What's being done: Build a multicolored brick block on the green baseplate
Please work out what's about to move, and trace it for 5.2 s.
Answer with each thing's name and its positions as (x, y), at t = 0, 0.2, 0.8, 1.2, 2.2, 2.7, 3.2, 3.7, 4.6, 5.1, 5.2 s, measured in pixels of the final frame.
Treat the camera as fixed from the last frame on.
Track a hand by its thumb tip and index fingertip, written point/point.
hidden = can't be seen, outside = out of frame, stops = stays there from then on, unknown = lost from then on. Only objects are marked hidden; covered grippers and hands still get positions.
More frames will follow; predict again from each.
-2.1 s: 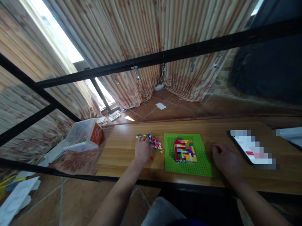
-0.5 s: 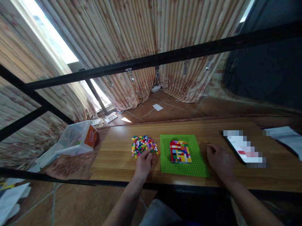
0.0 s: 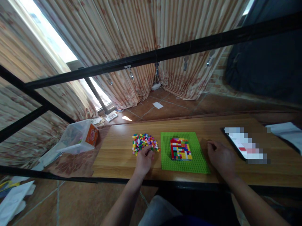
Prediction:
left hand: (153, 152)/(154, 147) (154, 152)/(155, 148) (153, 152)/(155, 150) (153, 152)/(151, 149) (151, 149)/(152, 149) (150, 146)/(151, 149) (152, 153)/(155, 150) (167, 151)/(171, 148) (180, 144)/(181, 146) (179, 149)/(180, 143) (180, 150)/(180, 144)

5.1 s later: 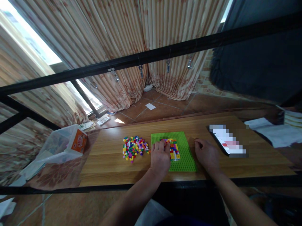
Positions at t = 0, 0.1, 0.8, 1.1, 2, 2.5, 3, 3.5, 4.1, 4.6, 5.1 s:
left hand: (168, 150)/(169, 144) (168, 150)/(169, 145) (151, 161)/(151, 154) (134, 164)/(130, 164) (135, 161)/(138, 159) (135, 161)/(139, 158) (138, 159)/(138, 154) (136, 161)/(140, 159) (139, 158)/(139, 153) (138, 158)/(138, 152) (141, 157)/(142, 158)

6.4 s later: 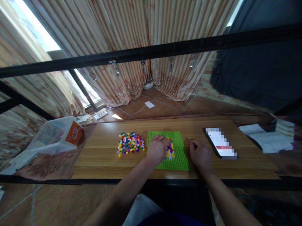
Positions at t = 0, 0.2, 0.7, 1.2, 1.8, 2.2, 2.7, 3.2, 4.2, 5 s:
left hand: (169, 143)/(170, 145) (169, 144)/(170, 145) (166, 146)/(169, 144) (167, 147)/(170, 144) (135, 152)/(137, 147) (132, 152)/(134, 151) (156, 155)/(160, 154) (168, 145)/(170, 146) (170, 145)/(170, 143) (171, 151)/(172, 146)

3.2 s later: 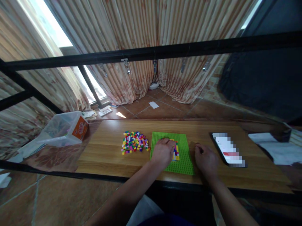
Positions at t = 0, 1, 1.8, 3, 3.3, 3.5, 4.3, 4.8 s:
small orange-red brick: hidden hidden hidden hidden hidden hidden (156, 165) (181, 153)
left hand: (174, 147)/(175, 148) (175, 147)/(175, 145) (176, 153)/(178, 148) (150, 150)/(152, 149) (150, 152)/(152, 152) (150, 152)/(154, 151) (156, 165)/(156, 157) (154, 164)/(156, 161)
right hand: (198, 147)/(196, 146) (198, 147)/(196, 146) (197, 148)/(197, 146) (198, 147)/(197, 146) (197, 147)/(197, 146) (199, 146)/(198, 145) (159, 169)/(153, 161) (181, 156)/(179, 153)

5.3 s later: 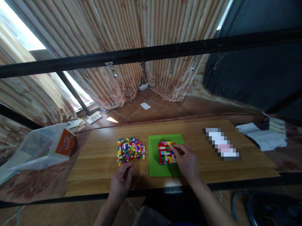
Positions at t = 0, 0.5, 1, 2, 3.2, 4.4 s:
left hand: (131, 169)/(133, 166) (112, 154)/(112, 152) (116, 134)/(117, 130) (117, 134)/(121, 135) (125, 139)/(126, 136) (124, 137)/(124, 137)
right hand: (173, 148)/(172, 147) (179, 147)/(177, 145) (174, 144)/(175, 142) (147, 152)/(141, 149) (136, 151)/(132, 150) (130, 153)/(132, 149)

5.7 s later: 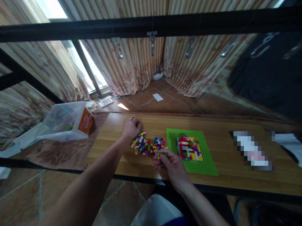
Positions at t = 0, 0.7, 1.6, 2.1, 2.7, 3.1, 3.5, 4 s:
small yellow brick: hidden hidden (162, 150) (214, 152) (200, 146) stops
right hand: (159, 154)/(158, 153) (152, 142)/(152, 141) (162, 149)/(160, 159) (216, 153)/(213, 148) (201, 147)/(200, 146) (204, 145)/(198, 146) (201, 144)/(198, 145) (204, 147)/(200, 149)

